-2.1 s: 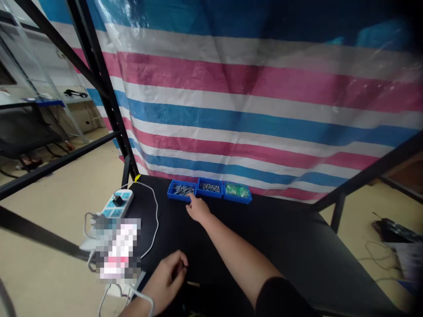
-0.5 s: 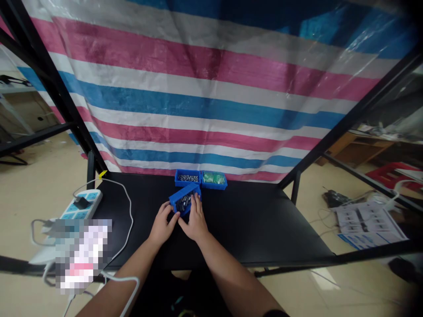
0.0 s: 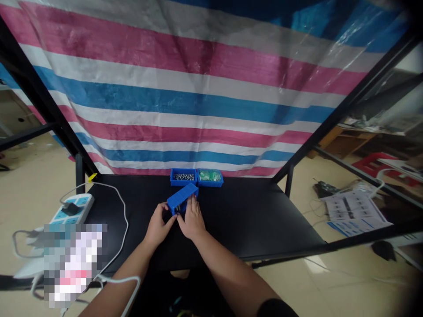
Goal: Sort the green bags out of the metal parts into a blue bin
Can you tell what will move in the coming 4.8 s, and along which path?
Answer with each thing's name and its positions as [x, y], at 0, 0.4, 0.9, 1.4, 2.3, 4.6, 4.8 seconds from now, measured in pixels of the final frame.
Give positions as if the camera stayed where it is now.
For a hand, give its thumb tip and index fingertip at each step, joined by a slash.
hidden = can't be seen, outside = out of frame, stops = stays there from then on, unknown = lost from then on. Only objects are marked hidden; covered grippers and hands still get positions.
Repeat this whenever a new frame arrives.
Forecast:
blue plastic bin: [182, 197] [183, 198] [183, 198] [184, 199] [185, 200] [150, 178] [152, 177]
left hand: [175, 215]/[169, 209] [176, 215]/[169, 198] [176, 215]/[170, 198] [176, 216]/[171, 199] [174, 216]/[172, 202] [147, 182]/[132, 175] [152, 184]/[139, 174]
right hand: [179, 214]/[189, 195] [178, 215]/[191, 195] [178, 216]/[190, 196] [178, 217]/[189, 197] [176, 219]/[184, 200] [186, 211]/[191, 200] [188, 210]/[193, 201]

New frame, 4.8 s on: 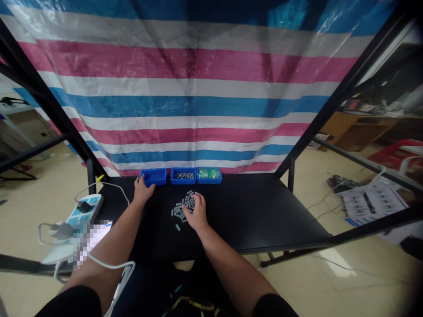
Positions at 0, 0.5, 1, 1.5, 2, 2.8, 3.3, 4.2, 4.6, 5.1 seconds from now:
blue plastic bin: [184, 176] [183, 175] [182, 182] [179, 185] [190, 193] [217, 199] [214, 199] [201, 195] [195, 197] [194, 198]
left hand: [153, 183]/[142, 174] [174, 184]/[177, 178] [172, 190]/[174, 189] [170, 192]/[172, 193] [180, 204]/[183, 203] [189, 229]/[181, 202] [196, 218]/[191, 195] stops
right hand: [186, 206]/[191, 196] [189, 205]/[192, 198] [191, 202]/[195, 197] [197, 198]/[201, 192] [207, 197]/[204, 193] [225, 203]/[234, 203] [215, 204]/[230, 195] [198, 206]/[211, 186] [195, 208]/[200, 187] [195, 208]/[196, 188]

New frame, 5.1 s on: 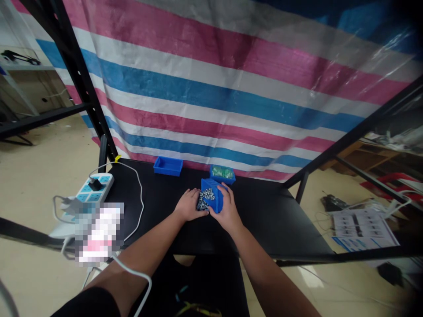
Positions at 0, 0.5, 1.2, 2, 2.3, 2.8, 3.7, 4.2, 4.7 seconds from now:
blue plastic bin: [212, 195] [214, 196] [224, 196] [220, 185] [200, 173] [193, 169] stops
left hand: [208, 213]/[201, 191] [208, 214]/[203, 191] [208, 214]/[203, 192] [207, 215]/[201, 189] [207, 213]/[200, 189] [205, 209]/[200, 188] [185, 173]/[185, 170] [193, 184]/[192, 176] [203, 214]/[206, 195]
right hand: [212, 206]/[218, 186] [215, 209]/[217, 190] [226, 210]/[227, 195] [219, 196]/[238, 179] [200, 178]/[213, 161] [201, 177]/[209, 165] [224, 184]/[228, 175] [227, 185]/[233, 178] [200, 213]/[203, 191]

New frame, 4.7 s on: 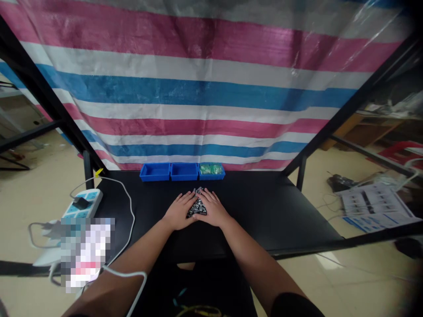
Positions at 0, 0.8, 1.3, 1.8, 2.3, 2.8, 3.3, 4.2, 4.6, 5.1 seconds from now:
left hand: [197, 217]/[199, 196] [192, 211]/[188, 190] [197, 218]/[195, 189] [198, 208]/[197, 194] [193, 203]/[193, 200] [190, 221]/[186, 190] [196, 226]/[194, 190] [199, 210]/[199, 189] [199, 210]/[203, 197] [192, 203]/[190, 198]
right hand: [194, 216]/[195, 193] [195, 211]/[204, 188] [195, 225]/[194, 189] [192, 216]/[194, 194] [197, 207]/[197, 198] [198, 218]/[205, 190] [187, 216]/[190, 188] [187, 239]/[208, 206] [194, 218]/[200, 199] [202, 209]/[205, 197]

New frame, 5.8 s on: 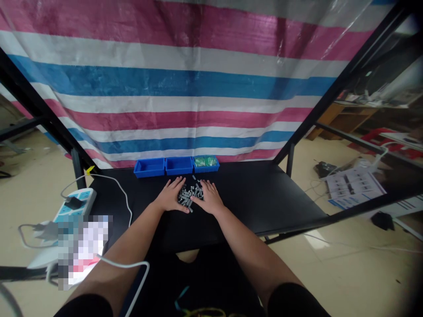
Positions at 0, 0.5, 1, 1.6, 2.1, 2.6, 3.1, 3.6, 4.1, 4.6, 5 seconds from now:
left hand: [187, 212]/[186, 178] [191, 210]/[187, 179] [191, 210]/[187, 176] [192, 207]/[190, 180] [192, 210]/[190, 177] [193, 205]/[193, 182] [191, 200]/[191, 185] [191, 203]/[189, 185] [191, 207]/[188, 182] [192, 205]/[191, 187] [191, 204]/[190, 188]
right hand: [191, 199]/[199, 180] [187, 189]/[189, 177] [187, 204]/[187, 178] [189, 205]/[190, 178] [196, 211]/[191, 179] [194, 207]/[188, 185] [193, 202]/[189, 187] [193, 203]/[190, 185] [195, 207]/[193, 181] [193, 205]/[188, 186] [192, 203]/[189, 188]

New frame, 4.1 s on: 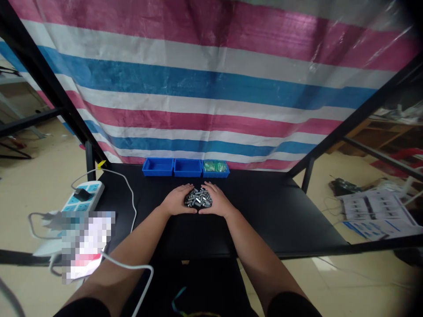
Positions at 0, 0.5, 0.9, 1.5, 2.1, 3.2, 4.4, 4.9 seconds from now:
right hand: [200, 214]/[201, 186] [198, 212]/[196, 191] [198, 209]/[196, 192] [202, 214]/[204, 188] [195, 214]/[195, 188] [195, 209]/[193, 194] [195, 209]/[194, 191] [199, 216]/[200, 188]

